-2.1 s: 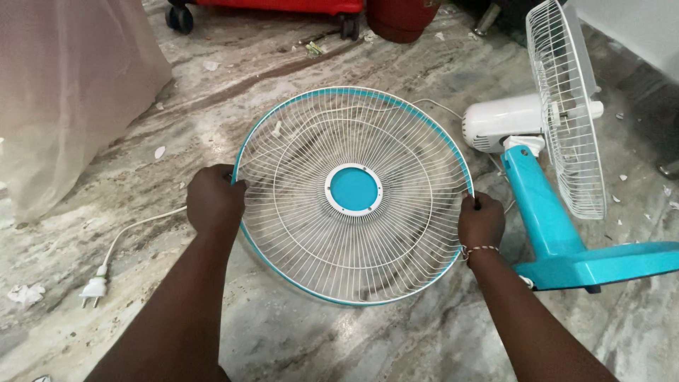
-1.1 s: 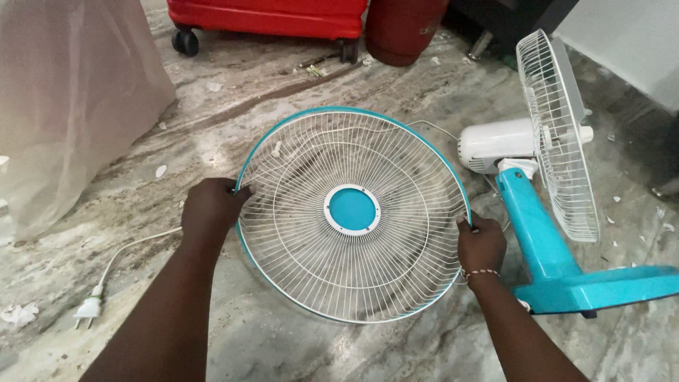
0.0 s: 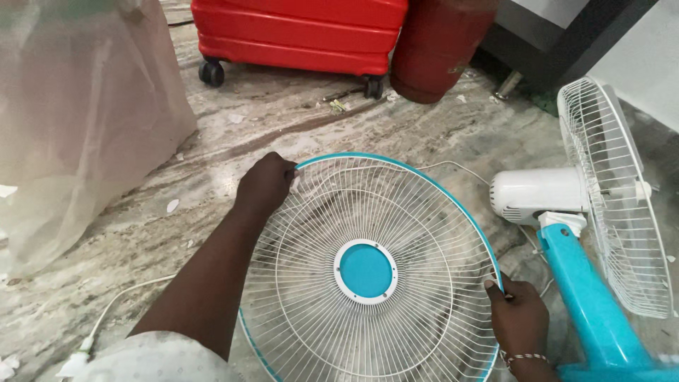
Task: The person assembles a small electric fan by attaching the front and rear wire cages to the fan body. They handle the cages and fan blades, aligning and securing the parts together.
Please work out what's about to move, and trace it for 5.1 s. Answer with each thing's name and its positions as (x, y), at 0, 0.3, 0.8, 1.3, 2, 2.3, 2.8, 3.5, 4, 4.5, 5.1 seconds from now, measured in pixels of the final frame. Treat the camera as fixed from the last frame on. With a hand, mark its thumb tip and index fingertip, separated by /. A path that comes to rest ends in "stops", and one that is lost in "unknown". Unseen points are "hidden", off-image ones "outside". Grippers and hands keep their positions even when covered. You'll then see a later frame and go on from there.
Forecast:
turquoise plastic rim ring: (369, 281) (365, 287) (364, 286) (370, 285) (371, 281) (372, 278) (367, 271) (369, 267) (367, 269) (370, 274) (368, 278)
left hand: (295, 173)/(294, 173) (289, 179)/(284, 181) (246, 229)/(241, 249) (232, 262)/(230, 261) (231, 251)/(232, 250) (234, 255)/(235, 253) (236, 253)/(236, 253) (241, 260)/(233, 256) (246, 228)/(236, 230) (251, 232)/(245, 230) (254, 230)/(248, 224)
right hand: (487, 284)/(499, 280) (484, 284)/(493, 277) (481, 282)/(489, 273) (484, 291)/(491, 281) (493, 291)/(489, 296) (487, 310)/(480, 311) (470, 337)/(470, 339) (478, 325)/(476, 321) (472, 327)/(474, 329) (483, 285)/(493, 295) (453, 207)/(460, 206)

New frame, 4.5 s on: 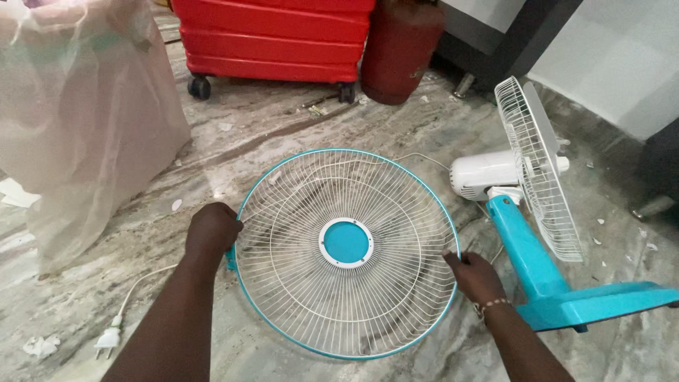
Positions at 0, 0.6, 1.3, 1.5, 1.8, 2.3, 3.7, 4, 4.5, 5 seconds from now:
white wire front cage with turquoise hub: (346, 243) (345, 247) (341, 261) (339, 263) (341, 263) (335, 273) (311, 255) (294, 249) (537, 266) outside
turquoise plastic rim ring: (347, 253) (347, 258) (341, 272) (339, 274) (340, 273) (338, 281) (308, 269) (302, 272) (502, 277) outside
left hand: (239, 226)/(233, 224) (241, 224)/(236, 219) (236, 226)/(232, 217) (237, 226)/(232, 216) (238, 224)/(235, 214) (226, 208)/(222, 201) (392, 184)/(377, 187) (405, 130)/(393, 145) (570, 1)/(537, 2) unknown
right hand: (444, 252)/(455, 261) (418, 191)/(424, 190) (425, 201)/(429, 200) (421, 205)/(426, 203) (416, 206)/(425, 207) (413, 218)/(428, 220) (418, 214)/(425, 212) (412, 190)/(425, 181) outside unknown

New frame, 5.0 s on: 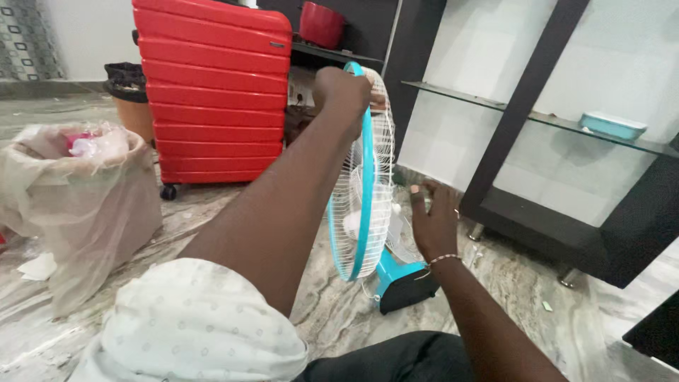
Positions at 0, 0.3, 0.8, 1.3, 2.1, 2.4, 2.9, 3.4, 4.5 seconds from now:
white wire front cage with turquoise hub: (369, 173) (430, 143) (422, 199) (404, 213) (405, 214) (406, 217) (400, 209) stops
turquoise plastic rim ring: (351, 173) (409, 142) (409, 206) (396, 220) (397, 220) (397, 222) (395, 214) stops
left hand: (364, 77)/(370, 83) (374, 49)/(381, 47) (376, 155)/(378, 156) (362, 179)/(362, 187) (371, 174)/(367, 185) (372, 173)/(367, 181) (372, 173)/(366, 180) (369, 174)/(366, 174) (370, 174)/(371, 171)
right hand: (413, 189)/(425, 183) (465, 194)/(438, 211) (468, 241)/(451, 239) (448, 247)/(439, 255) (437, 242)/(425, 252) (437, 251)/(435, 266) (413, 209)/(417, 207) stops

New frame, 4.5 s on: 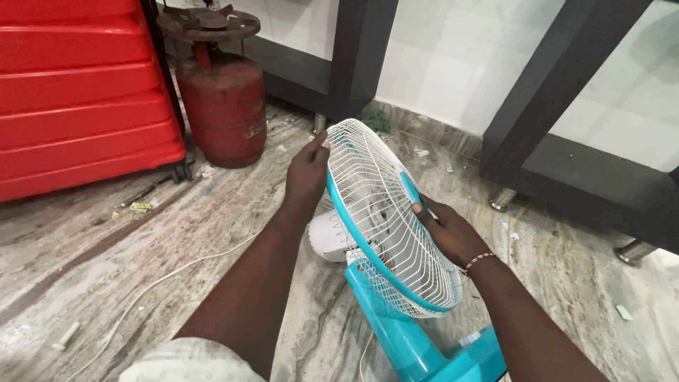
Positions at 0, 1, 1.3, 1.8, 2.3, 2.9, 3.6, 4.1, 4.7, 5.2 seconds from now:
white wire front cage with turquoise hub: (397, 206) (402, 209) (400, 203) (398, 205) (397, 204) (376, 216) (323, 222) (329, 227) (261, 151) (124, 230)
turquoise plastic rim ring: (388, 223) (389, 230) (393, 228) (391, 242) (388, 242) (361, 262) (322, 290) (336, 294) (326, 298) (335, 288)
turquoise and white fan body with rear cage and blades: (373, 274) (373, 274) (374, 271) (371, 272) (373, 270) (360, 278) (346, 293) (360, 281) (362, 272) (369, 263)
left hand: (327, 144)/(328, 132) (327, 148)/(325, 135) (328, 145)/(322, 132) (336, 141)/(332, 128) (344, 141)/(336, 129) (265, 178)/(289, 175) (177, 265)/(207, 267) (188, 231)/(199, 229) (46, 228)/(96, 211) outside/(27, 322)
right hand: (414, 205)/(420, 196) (452, 234)/(431, 250) (454, 241)/(448, 255) (447, 247)/(439, 270) (450, 240)/(432, 267) (437, 245)/(420, 273) (425, 257)/(457, 263) (433, 279)/(441, 273) (425, 320)/(427, 310) (432, 302)/(433, 301)

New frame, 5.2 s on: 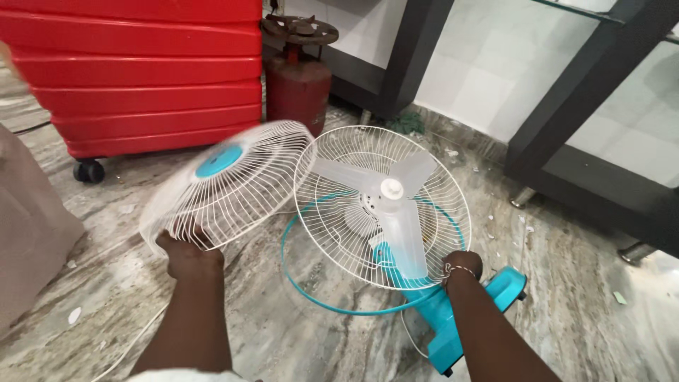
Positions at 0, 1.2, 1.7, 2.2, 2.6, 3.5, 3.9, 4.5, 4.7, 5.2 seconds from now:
white wire front cage with turquoise hub: (226, 178) (232, 201) stops
turquoise plastic rim ring: (371, 251) (402, 218) (395, 212) (394, 214) (394, 214) (388, 214) (383, 222) (376, 227) stops
turquoise and white fan body with rear cage and blades: (395, 242) (411, 251) (406, 251) (405, 250) (406, 249) (402, 243) (396, 250) (399, 254) stops
left hand: (161, 233)/(174, 228) (328, 231)/(321, 222) (315, 192)/(306, 201) (312, 192)/(302, 202) (308, 195)/(298, 208) (310, 154)/(309, 156) (324, 142)/(326, 142) (374, 135)/(369, 137) (376, 134)/(375, 134) (349, 135)/(348, 135)
right hand: (452, 268)/(453, 268) (487, 258)/(494, 256) (485, 258)/(484, 258) (485, 255)/(483, 254) (487, 245)/(490, 243) (479, 235)/(485, 229) (476, 237)/(481, 230) (481, 238)/(484, 231) (482, 237)/(485, 232) (477, 237)/(480, 229)

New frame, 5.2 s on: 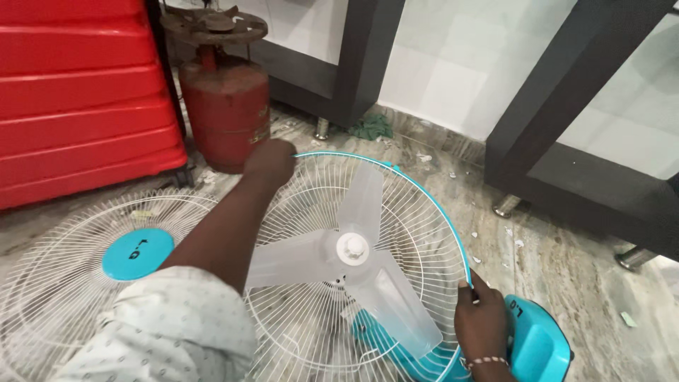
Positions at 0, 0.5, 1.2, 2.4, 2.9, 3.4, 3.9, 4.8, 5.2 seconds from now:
white wire front cage with turquoise hub: (135, 261) (135, 261) (135, 261) (135, 261) (140, 260) (142, 271) (145, 273) (114, 199) (304, 219)
turquoise and white fan body with rear cage and blades: (366, 309) (354, 313) (356, 323) (358, 311) (348, 305) stops
left hand: (291, 158)/(291, 157) (224, 236)/(201, 232) (204, 262)/(202, 251) (201, 256)/(197, 259) (183, 266)/(147, 239) (190, 264)/(146, 249) (184, 265)/(140, 252) (49, 176)/(17, 183) (310, 199)/(252, 162)
right hand: (462, 282)/(465, 268) (438, 277)/(471, 284) (449, 276)/(452, 274) (312, 260)/(329, 222) (310, 256)/(326, 219) (305, 255)/(324, 217) (306, 251)/(326, 216) (311, 255)/(328, 217) (355, 230)/(357, 218)

